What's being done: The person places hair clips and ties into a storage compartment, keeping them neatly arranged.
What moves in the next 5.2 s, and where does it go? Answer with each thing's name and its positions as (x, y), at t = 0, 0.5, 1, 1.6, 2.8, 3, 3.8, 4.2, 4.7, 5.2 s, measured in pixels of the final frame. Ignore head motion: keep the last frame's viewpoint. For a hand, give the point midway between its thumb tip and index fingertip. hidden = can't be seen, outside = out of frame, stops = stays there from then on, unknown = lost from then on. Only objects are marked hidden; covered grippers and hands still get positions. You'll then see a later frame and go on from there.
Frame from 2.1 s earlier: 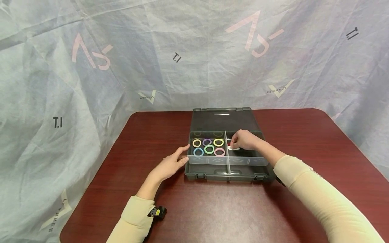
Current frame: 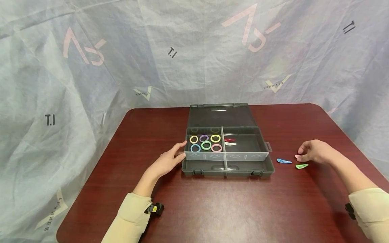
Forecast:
pink hair clip: (300, 157) (300, 158) (296, 155) (258, 136) (230, 147) stops
right hand: (301, 158) (300, 159) (296, 154) (261, 137) (232, 148) (233, 145) (278, 145) (284, 159) (285, 162) (285, 155)

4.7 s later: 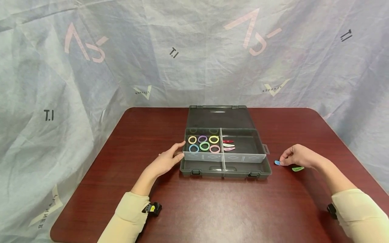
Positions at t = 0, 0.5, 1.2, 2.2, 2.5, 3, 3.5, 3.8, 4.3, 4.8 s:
blue hair clip: (280, 163) (281, 157) (259, 140) (228, 153) (228, 153) stops
right hand: (282, 165) (282, 157) (262, 140) (233, 153) (233, 153) (235, 152) (266, 145) (286, 158) (297, 169) (297, 167)

